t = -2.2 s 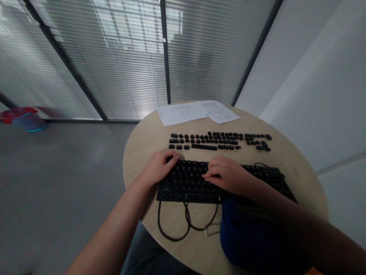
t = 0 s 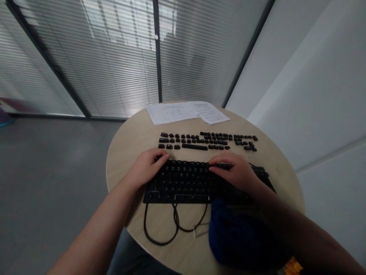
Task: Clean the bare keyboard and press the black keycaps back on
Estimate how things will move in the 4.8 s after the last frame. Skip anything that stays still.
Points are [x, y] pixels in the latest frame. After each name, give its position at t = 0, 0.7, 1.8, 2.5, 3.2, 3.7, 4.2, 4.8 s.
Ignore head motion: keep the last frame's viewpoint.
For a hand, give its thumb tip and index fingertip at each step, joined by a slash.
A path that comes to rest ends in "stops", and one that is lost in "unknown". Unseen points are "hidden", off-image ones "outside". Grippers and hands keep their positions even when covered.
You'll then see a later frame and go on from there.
black keycap: [208, 166] [198, 177] hidden hidden hidden hidden hidden hidden
black keycap: hidden hidden hidden hidden hidden [204, 134] [202, 132] [206, 170]
right hand: [210, 168]/[209, 167] [200, 179]/[199, 183] [210, 146]/[205, 147] [203, 131]/[203, 132] [207, 129]/[206, 130] [205, 133]/[204, 133] [202, 131]/[201, 131] [207, 173]/[207, 175]

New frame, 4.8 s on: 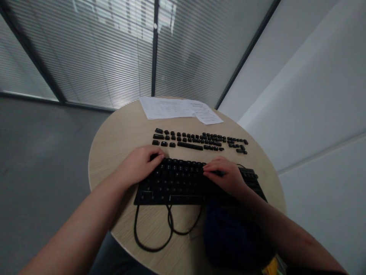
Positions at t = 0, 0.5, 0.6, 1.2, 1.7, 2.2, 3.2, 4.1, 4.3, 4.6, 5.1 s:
black keycap: [203, 170] [198, 180] [198, 181] [200, 178] [199, 178] hidden hidden hidden hidden hidden hidden
black keycap: hidden hidden hidden hidden hidden hidden hidden [203, 127] [209, 159] [205, 176] [205, 177]
right hand: [205, 173]/[204, 175] [201, 182]/[199, 181] [201, 181]/[199, 180] [202, 179]/[201, 182] [202, 180]/[199, 181] [203, 179]/[201, 181] [213, 135]/[209, 134] [205, 128]/[203, 126] [212, 159]/[208, 159] [206, 178]/[204, 179] [206, 179]/[204, 179]

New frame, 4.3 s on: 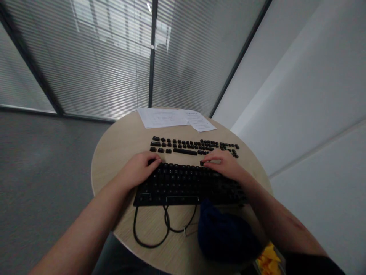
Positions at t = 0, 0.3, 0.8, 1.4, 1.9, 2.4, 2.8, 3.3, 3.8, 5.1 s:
black keycap: [202, 163] [199, 179] [199, 179] hidden hidden hidden hidden hidden hidden hidden
left hand: [161, 160]/[160, 165] [162, 159]/[160, 164] [162, 160]/[159, 165] [164, 162]/[160, 165] [159, 152]/[159, 162] [164, 162]/[160, 164] [164, 162]/[161, 165] [164, 161]/[160, 164] [161, 159]/[161, 161] [163, 156]/[161, 167]
right hand: [204, 162]/[201, 162] [200, 180]/[198, 181] [200, 181]/[198, 181] [200, 182]/[199, 182] [201, 183]/[198, 183] [201, 183]/[198, 182] [202, 182]/[199, 182] [202, 183]/[199, 183] [208, 140]/[205, 139] [207, 134]/[205, 133]

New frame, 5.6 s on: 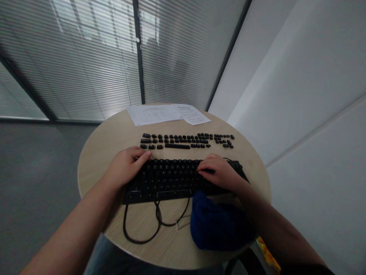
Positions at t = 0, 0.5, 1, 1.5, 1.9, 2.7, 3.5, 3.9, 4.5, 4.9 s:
right hand: [199, 172]/[197, 174] [197, 173]/[195, 174] [197, 174]/[195, 176] [198, 174]/[194, 173] [198, 175]/[196, 176] [199, 176]/[197, 175] [203, 133]/[202, 132] [201, 134]/[199, 134] [198, 134]/[196, 134] [202, 146]/[201, 144]

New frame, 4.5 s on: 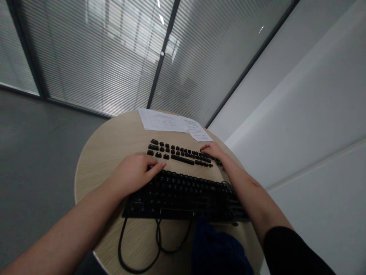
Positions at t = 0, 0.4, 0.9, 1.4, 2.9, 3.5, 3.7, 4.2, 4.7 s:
black keycap: hidden [210, 164] [207, 190] hidden hidden hidden hidden hidden hidden
black keycap: hidden hidden hidden hidden hidden [204, 150] [203, 150] [216, 179] [210, 189]
left hand: [166, 164]/[155, 175] [165, 162]/[157, 171] [165, 162]/[157, 168] [167, 164]/[157, 168] [163, 161]/[157, 168] [164, 162]/[158, 170] [164, 162]/[157, 171] [161, 156]/[157, 167] [164, 159]/[156, 166]
right hand: [203, 151]/[201, 150] [211, 165]/[209, 163] [207, 192]/[205, 190] [207, 195]/[206, 195] [208, 152]/[206, 151] [206, 150]/[204, 150] [204, 150]/[203, 149] [218, 181]/[217, 180] [211, 192]/[209, 188]

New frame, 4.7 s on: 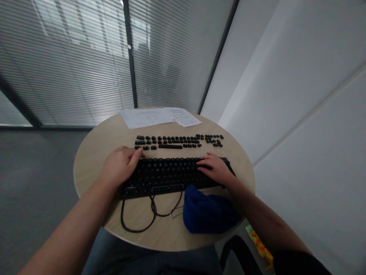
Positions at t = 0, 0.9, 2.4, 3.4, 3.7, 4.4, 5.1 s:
black keycap: hidden hidden hidden [213, 141] [208, 156] [202, 167] hidden
right hand: [199, 168]/[196, 165] [197, 171]/[197, 172] [201, 133]/[200, 133] [213, 143]/[213, 141] [208, 159]/[207, 157] [202, 169]/[200, 170] [202, 171]/[202, 170]

